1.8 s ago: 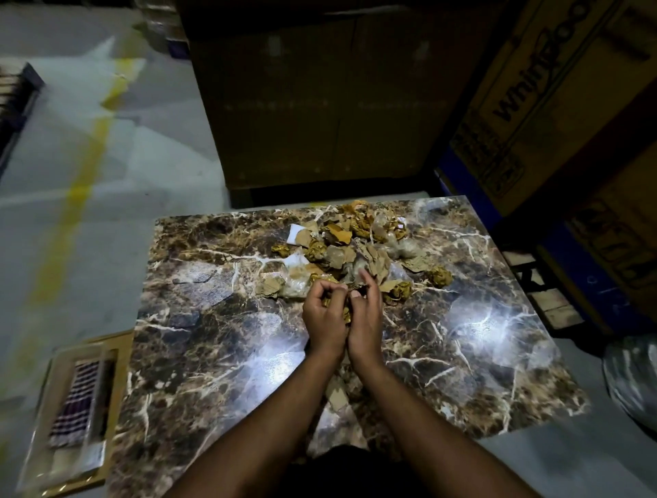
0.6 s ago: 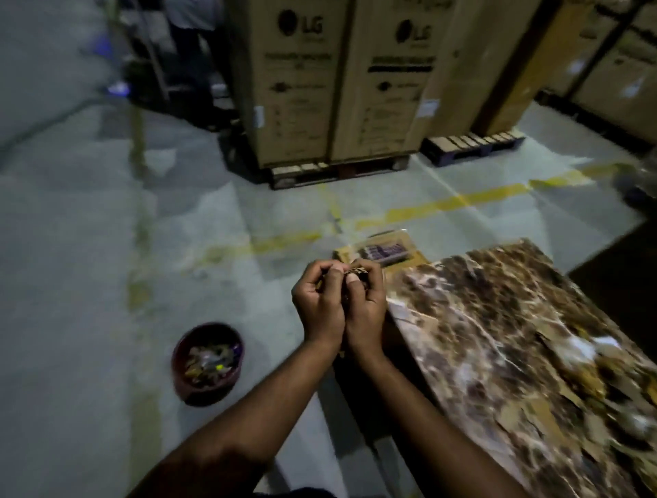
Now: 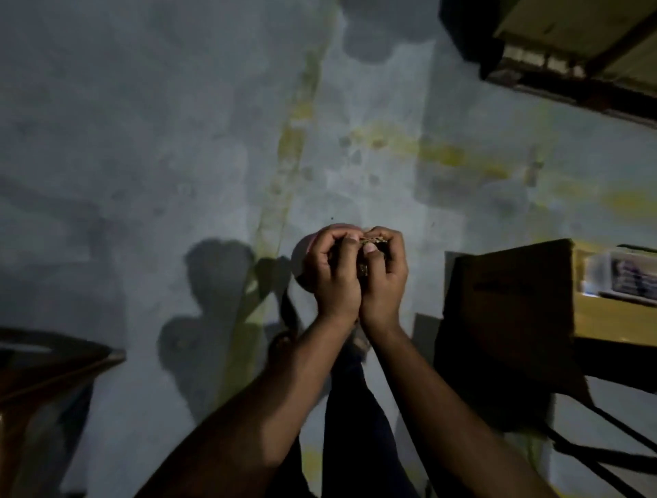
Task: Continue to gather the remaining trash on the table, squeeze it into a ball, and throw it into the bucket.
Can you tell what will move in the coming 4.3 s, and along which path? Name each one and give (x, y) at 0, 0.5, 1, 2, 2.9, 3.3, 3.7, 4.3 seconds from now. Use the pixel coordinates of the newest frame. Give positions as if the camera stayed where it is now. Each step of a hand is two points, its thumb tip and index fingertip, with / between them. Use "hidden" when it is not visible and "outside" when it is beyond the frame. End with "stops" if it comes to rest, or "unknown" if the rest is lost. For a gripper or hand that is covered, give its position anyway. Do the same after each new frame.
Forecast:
small bunch of cardboard scraps and wrappers: (363, 255) (344, 239) (339, 245) hidden hidden hidden hidden hidden
left hand: (352, 235)/(360, 239) (340, 235)/(340, 235) (333, 264)/(332, 244) (413, 312)/(420, 263) outside outside outside outside
right hand: (368, 241)/(364, 232) (347, 237)/(345, 238) (337, 261)/(340, 246) (426, 311)/(438, 275) outside outside outside outside

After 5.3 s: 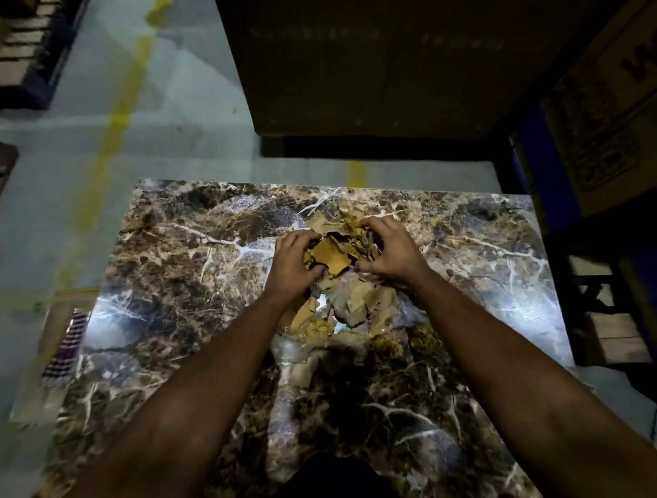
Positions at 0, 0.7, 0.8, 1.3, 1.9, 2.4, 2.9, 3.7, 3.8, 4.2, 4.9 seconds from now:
bunch of crumpled brown tape, plastic and cardboard: (342, 257) (325, 327) (323, 331) (329, 330) (327, 333) (318, 341) (299, 336) (282, 363) (294, 378) outside outside
left hand: (323, 268)/(318, 235) (312, 339)/(308, 302) (305, 335)/(297, 298) (300, 316)/(289, 289) (323, 324)/(315, 308) (314, 341)/(305, 312) (299, 336)/(292, 302) (288, 361)/(290, 311) (307, 382)/(308, 340) (279, 496)/(255, 432) outside
right hand: (357, 266)/(359, 225) (324, 364)/(335, 294) (344, 349)/(356, 289) (361, 322)/(369, 289) (335, 322)/(330, 300) (328, 333)/(347, 296) (316, 329)/(315, 304) (307, 343)/(297, 313) (322, 356)/(308, 323) (287, 457)/(268, 439) outside

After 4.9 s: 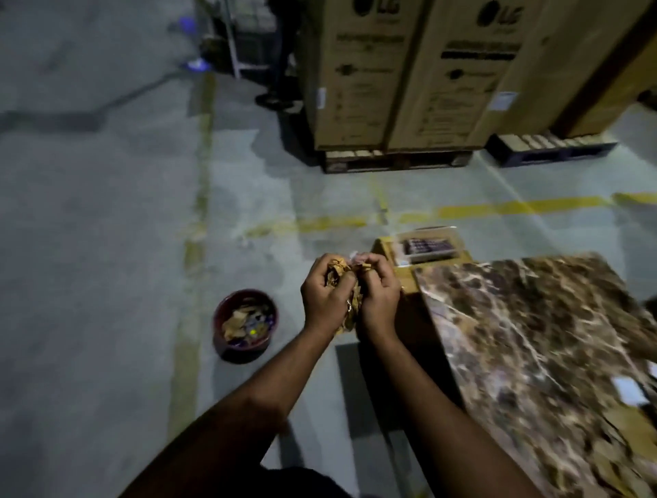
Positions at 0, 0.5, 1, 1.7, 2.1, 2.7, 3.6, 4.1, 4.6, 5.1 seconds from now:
bunch of crumpled brown tape, plastic and cardboard: (348, 285) (189, 270) (228, 304) (243, 317) (247, 313) (247, 313) (247, 313) hidden hidden hidden
bunch of torn cardboard and white pieces: outside outside outside outside outside outside outside outside outside (652, 439)
left hand: (350, 273)/(347, 268) (202, 269)/(200, 261) (232, 306)/(228, 302) (247, 325)/(243, 315) (244, 323)/(239, 311) (226, 289)/(224, 269) (346, 300)/(366, 269) (555, 430)/(563, 397) (570, 442)/(582, 436) (649, 389)/outside
right hand: (358, 271)/(353, 264) (217, 271)/(212, 268) (238, 300)/(235, 295) (248, 325)/(251, 317) (245, 322)/(246, 311) (230, 284)/(231, 269) (367, 315)/(388, 295) (577, 480)/(611, 466) outside outside

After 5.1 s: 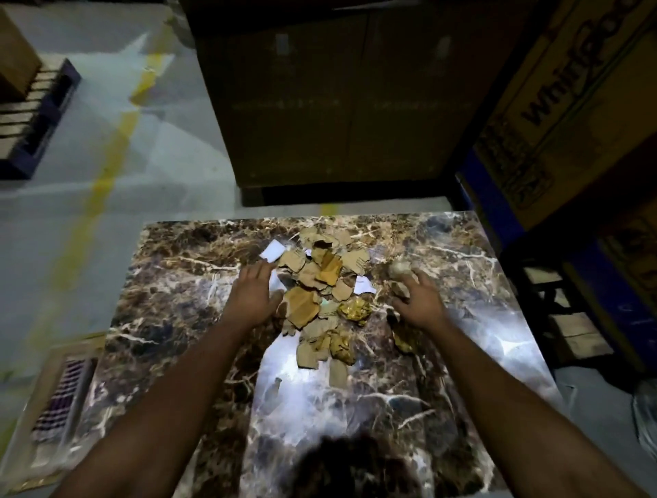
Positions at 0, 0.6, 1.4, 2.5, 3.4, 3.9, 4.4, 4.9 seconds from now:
bunch of torn cardboard and white pieces: (321, 275) (323, 269) (324, 307) (331, 280) (305, 261) (247, 371) outside hidden
left hand: (280, 290)/(271, 266) (297, 262)/(288, 256) (275, 292)/(273, 277) (329, 268)/(330, 255) (306, 236)/(307, 232) (235, 324)/(231, 324) outside unknown
right hand: (388, 298)/(399, 274) (358, 256)/(359, 241) (380, 282)/(376, 267) (330, 271)/(330, 257) (314, 241)/(311, 239) (243, 340)/(241, 336) outside unknown

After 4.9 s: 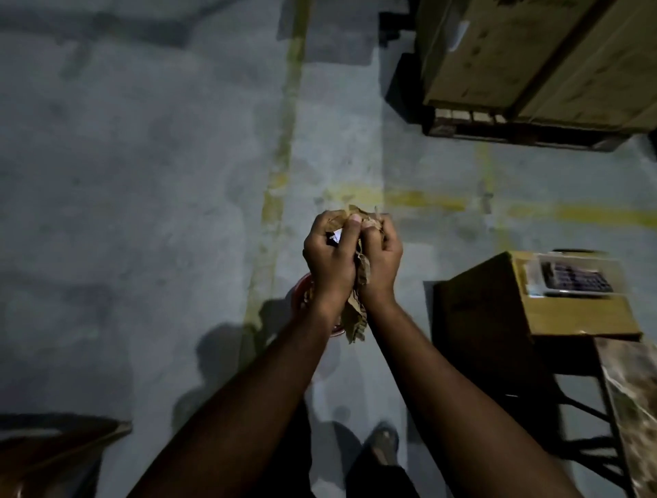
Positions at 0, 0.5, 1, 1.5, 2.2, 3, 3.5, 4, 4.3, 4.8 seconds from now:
bunch of torn cardboard and white pieces: (356, 259) (323, 265) (320, 294) (321, 300) (322, 298) (322, 298) (322, 298) (322, 298) (322, 298) hidden
left hand: (352, 216)/(350, 220) (318, 249)/(319, 250) (319, 299)/(316, 286) (320, 302)/(316, 290) (319, 307)/(310, 288) (325, 312)/(317, 287) (368, 319)/(371, 279) outside/(641, 457) outside outside
right hand: (365, 224)/(360, 230) (327, 252)/(323, 253) (325, 299)/(324, 285) (322, 301)/(324, 289) (323, 294)/(323, 285) (328, 300)/(328, 285) (376, 314)/(385, 282) outside outside outside

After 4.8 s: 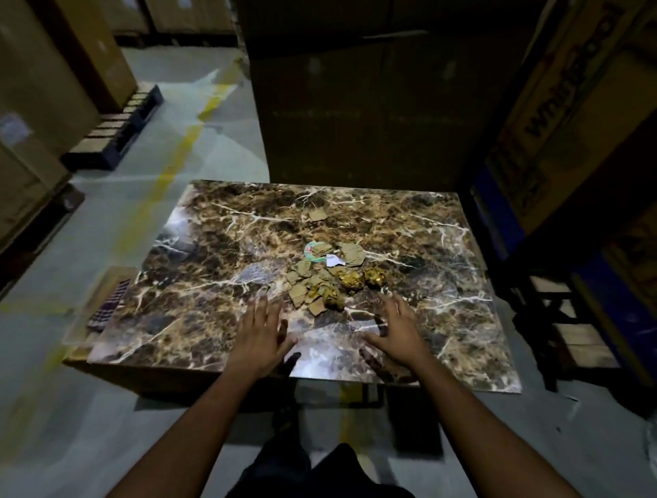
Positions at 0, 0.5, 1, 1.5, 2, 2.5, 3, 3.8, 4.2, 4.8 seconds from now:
bunch of cardboard scraps and tape balls: (328, 279) (326, 272) (322, 276) (327, 272) (325, 267) (329, 269) (324, 262) (321, 264) (321, 261) (339, 253)
pink and green label: (315, 253) (315, 253) (315, 253) (317, 241) (314, 236) stops
white triangular paper scrap: (334, 261) (334, 261) (330, 257) (326, 251) (326, 227) (322, 180) stops
left hand: (297, 332)/(276, 302) (320, 307)/(308, 276) (321, 225)/(315, 210) (304, 253)/(302, 241) (306, 273)/(304, 254) (336, 281)/(317, 261) (323, 259)/(316, 256) (316, 256)/(315, 253) (316, 254)/(326, 254) (305, 220)/(334, 223)
right hand: (361, 334)/(380, 294) (338, 279)/(356, 259) (337, 259)/(340, 246) (346, 276)/(360, 249) (312, 296)/(325, 261) (332, 269)/(337, 255) (332, 259)/(321, 270) (323, 247)/(326, 248) (305, 251)/(309, 254) (326, 255)/(331, 252)

